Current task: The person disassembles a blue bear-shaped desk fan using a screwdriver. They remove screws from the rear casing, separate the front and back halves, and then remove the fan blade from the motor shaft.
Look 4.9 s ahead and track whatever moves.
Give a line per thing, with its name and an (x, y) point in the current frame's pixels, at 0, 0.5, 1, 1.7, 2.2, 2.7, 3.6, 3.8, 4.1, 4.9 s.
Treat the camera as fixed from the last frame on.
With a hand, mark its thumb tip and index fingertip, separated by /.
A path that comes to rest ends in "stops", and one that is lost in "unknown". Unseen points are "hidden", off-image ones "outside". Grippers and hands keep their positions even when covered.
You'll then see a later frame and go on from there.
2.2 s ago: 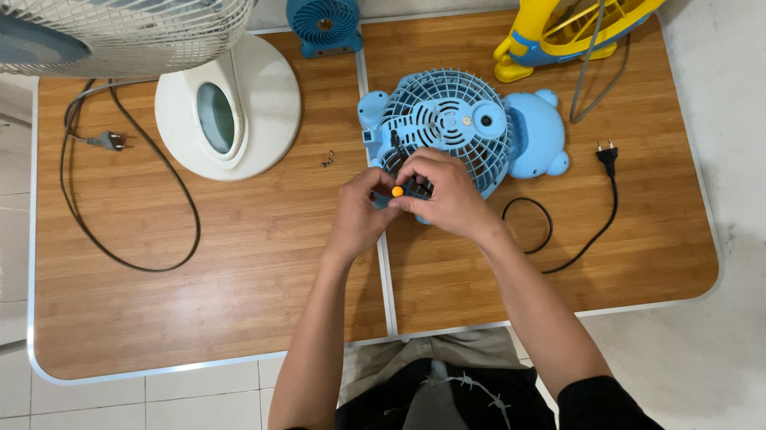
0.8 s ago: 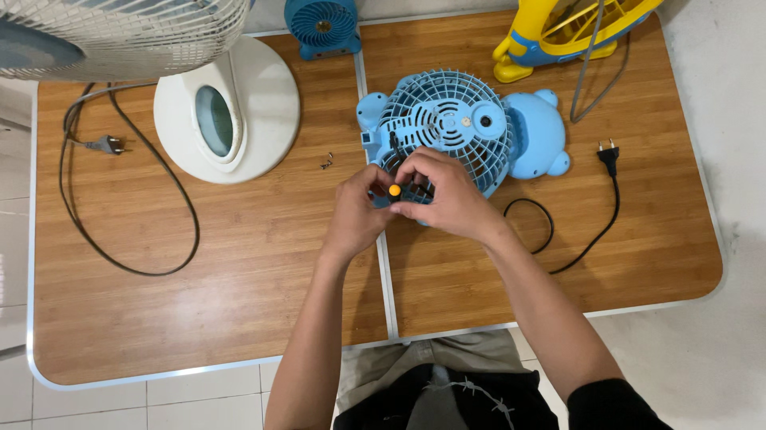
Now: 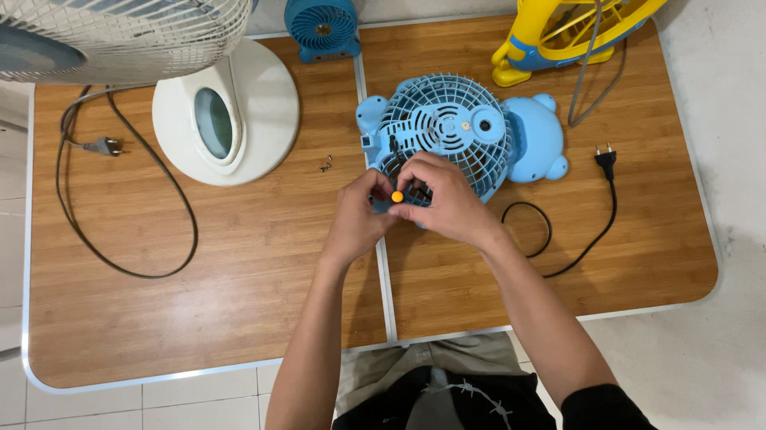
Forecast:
right hand: (392, 214)/(402, 189) (409, 195)/(388, 176) (407, 196)/(394, 180) (402, 201)/(389, 185) (409, 196)/(395, 178) (392, 210)/(393, 186) (392, 212)/(400, 188) (399, 205)/(393, 190) (408, 203)/(386, 186) (410, 197)/(394, 179)

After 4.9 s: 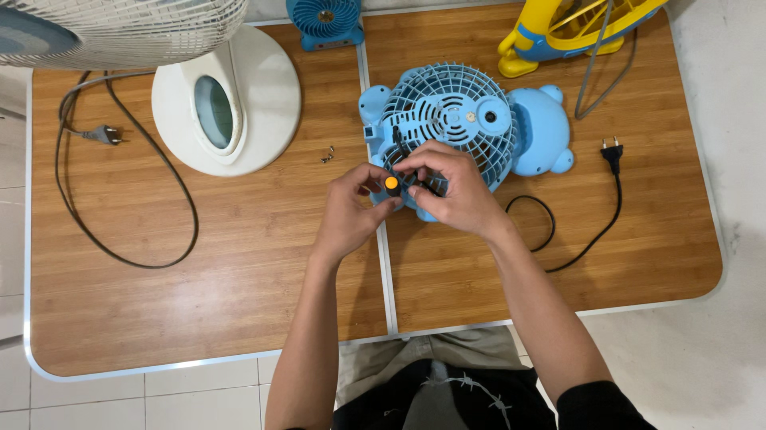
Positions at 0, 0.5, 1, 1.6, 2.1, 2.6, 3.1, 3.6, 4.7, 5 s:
orange and black screwdriver: (393, 186) (365, 179) (294, 166) (289, 172) (298, 172) (292, 178) (301, 177) (298, 192) stops
blue bear fan rear casing with grille: (457, 128) (457, 128) (457, 128) (457, 128) (457, 128) (457, 128) (457, 128) (453, 146) (448, 145) (465, 133)
small metal screw: hidden (402, 188) (358, 181) (322, 154) (318, 158) hidden hidden hidden hidden hidden
left hand: (400, 201)/(392, 182) (375, 189)/(360, 172) (303, 169)/(291, 163) (291, 182)/(280, 166) (298, 188)/(287, 168) (295, 189)/(281, 171) (322, 197)/(295, 166) (475, 194)/(463, 150) (470, 214)/(474, 152) (483, 209)/(455, 148)
right hand: (413, 191)/(397, 173) (396, 202)/(399, 180) (366, 193)/(358, 182) (335, 183)/(324, 159) (335, 173)/(329, 154) (328, 196)/(327, 174) (453, 169)/(451, 157) (503, 185)/(515, 156) (489, 189)/(491, 179) (508, 183)/(517, 166)

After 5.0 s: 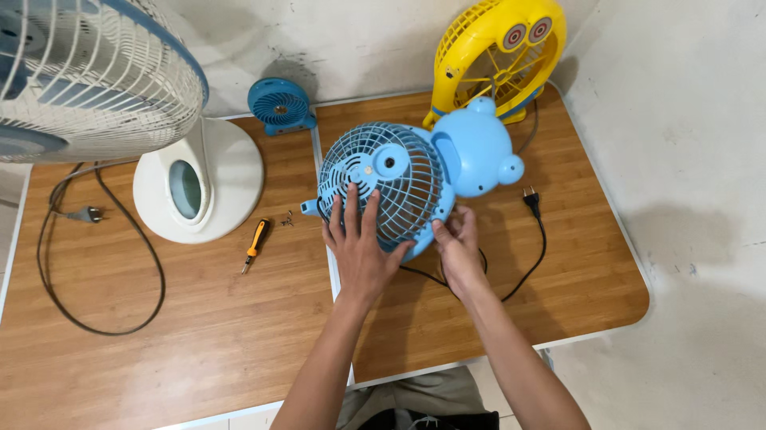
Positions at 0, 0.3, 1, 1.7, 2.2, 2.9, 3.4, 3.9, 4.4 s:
blue bear fan rear casing with grille: (397, 183) (407, 173) (381, 167) (383, 162) (379, 160) (362, 142) (366, 137) stops
blue bear fan front cover with spokes: hidden hidden (420, 177) (428, 166) (446, 146) (472, 146) (500, 174) (529, 208) (561, 198)
left hand: (412, 244)/(375, 193) (418, 242)/(359, 191) (397, 236)/(330, 193) (389, 228)/(336, 173) (415, 223)/(372, 170) (367, 205)/(331, 166) (440, 217)/(443, 176) (467, 216)/(450, 176) (503, 213)/(487, 181)
right hand: (436, 222)/(445, 208) (435, 216)/(441, 192) (403, 215)/(416, 182) (413, 208)/(422, 179) (423, 207)/(432, 184) (499, 178)/(495, 151) (568, 169)/(556, 164) (585, 189)/(583, 182) (512, 268)/(526, 219)

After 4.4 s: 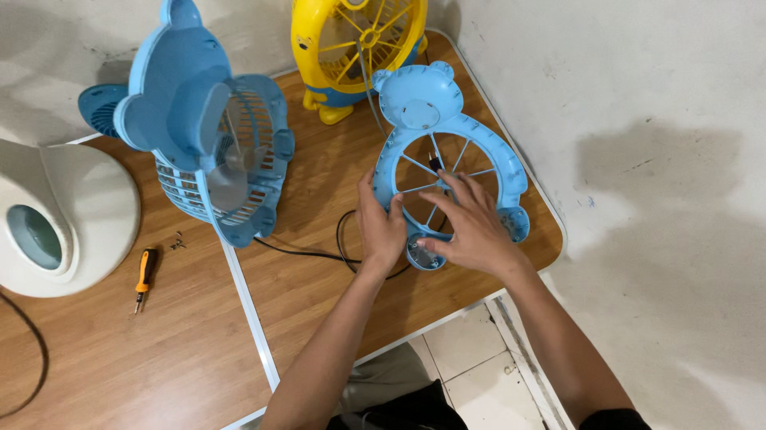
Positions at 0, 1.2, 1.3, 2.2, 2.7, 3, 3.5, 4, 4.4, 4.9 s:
blue bear fan rear casing with grille: (215, 143) (215, 143) (215, 143) (215, 143) (215, 143) (206, 162) (224, 166) (255, 164) (251, 171) (262, 177)
blue bear fan front cover with spokes: (440, 170) (468, 176) (467, 173) (463, 172) stops
black power cord with plug: (347, 248) (328, 255) (320, 251) (268, 260) (289, 264) (290, 267) (312, 262) (305, 265) (318, 276) (320, 284)
left hand: (398, 194)/(373, 166) (411, 253)/(396, 229) (399, 236)/(385, 223) (325, 235)/(321, 220) (288, 253)/(279, 254) (260, 248)/(227, 253) (234, 250)/(222, 246) (221, 253)/(217, 244) (210, 245)/(213, 232) (208, 227)/(221, 222)
right hand: (419, 249)/(420, 196) (437, 242)/(431, 196) (437, 244)/(430, 199) (433, 228)/(432, 187) (363, 220)/(377, 201) (350, 226)/(357, 204) (354, 191)/(349, 184) (330, 168)/(330, 162) (349, 175)/(350, 171) (350, 185)/(353, 178)

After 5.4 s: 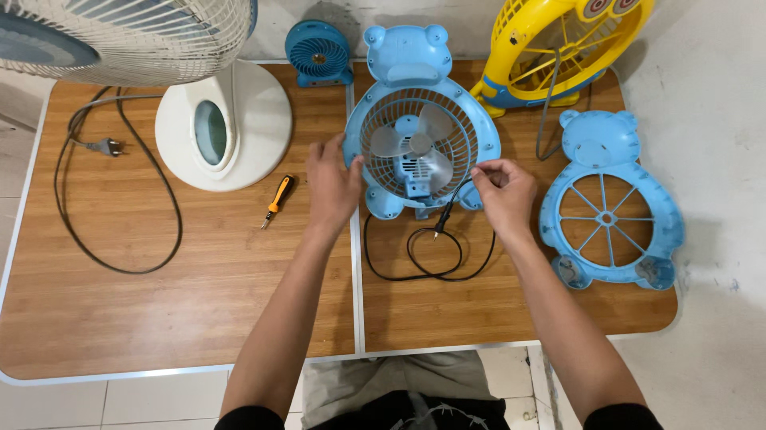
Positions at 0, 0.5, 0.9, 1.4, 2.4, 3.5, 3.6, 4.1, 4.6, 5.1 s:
blue bear fan rear casing with grille: (420, 134) (422, 129) (422, 132) (430, 141) (431, 148) (418, 163) stops
translucent three-blade fan propeller: (418, 145) (418, 145) (418, 145) (418, 145) (438, 162) (420, 176) stops
black power cord with plug: (434, 256) (480, 234) (479, 242) (467, 250) (447, 275) stops
left hand: (361, 158)/(344, 136) (453, 207)/(445, 178) (433, 213)/(439, 202) (434, 225)/(440, 215) (424, 195)/(428, 175) (415, 199)/(404, 176) (414, 200)/(405, 179) (409, 203)/(405, 179) stops
right hand: (475, 172)/(478, 172) (560, 144)/(562, 140) (516, 169)/(518, 161) (540, 154)/(535, 164) (475, 172)/(479, 164) (431, 194)/(436, 189) (426, 196)/(433, 188) (428, 197)/(432, 191) stops

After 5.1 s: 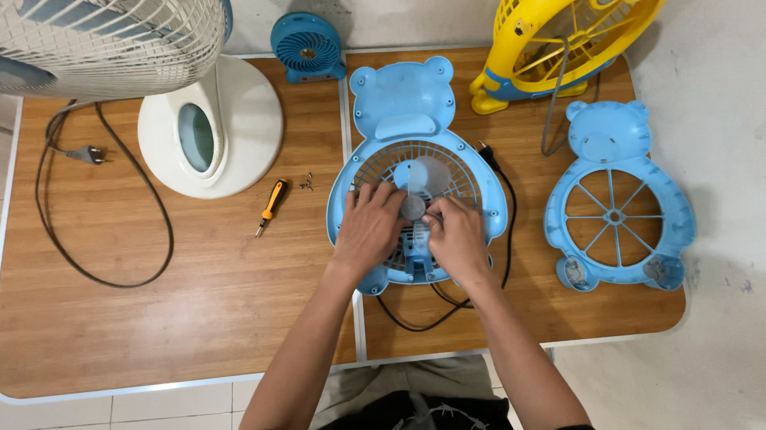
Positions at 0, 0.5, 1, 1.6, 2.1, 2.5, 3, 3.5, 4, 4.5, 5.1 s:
blue bear fan rear casing with grille: (414, 183) (414, 183) (414, 183) (414, 183) (414, 183) (414, 183) (414, 183) (426, 189) (424, 187) (423, 192) (433, 196)
translucent three-blade fan propeller: (413, 207) (412, 206) (417, 207) (417, 208) (416, 207) (418, 209) (417, 195) (376, 176) (379, 182) (379, 183) (363, 194)
left hand: (405, 220)/(404, 193) (407, 222)/(398, 205) (409, 221)/(400, 208) (418, 229)/(403, 204) (412, 221)/(402, 201) (413, 221)/(405, 198) (416, 210)/(403, 186) (381, 194)/(358, 170) (381, 196)/(362, 176) (381, 200)/(361, 173) (372, 209)/(348, 194)
right hand: (425, 215)/(429, 214) (423, 218)/(425, 212) (431, 218)/(429, 213) (430, 215)/(428, 211) (430, 217)/(428, 219) (430, 219)/(430, 222) (430, 213)/(434, 212) (418, 212)/(420, 201) (415, 212)/(421, 203) (415, 213)/(425, 204) (411, 254)/(426, 190)

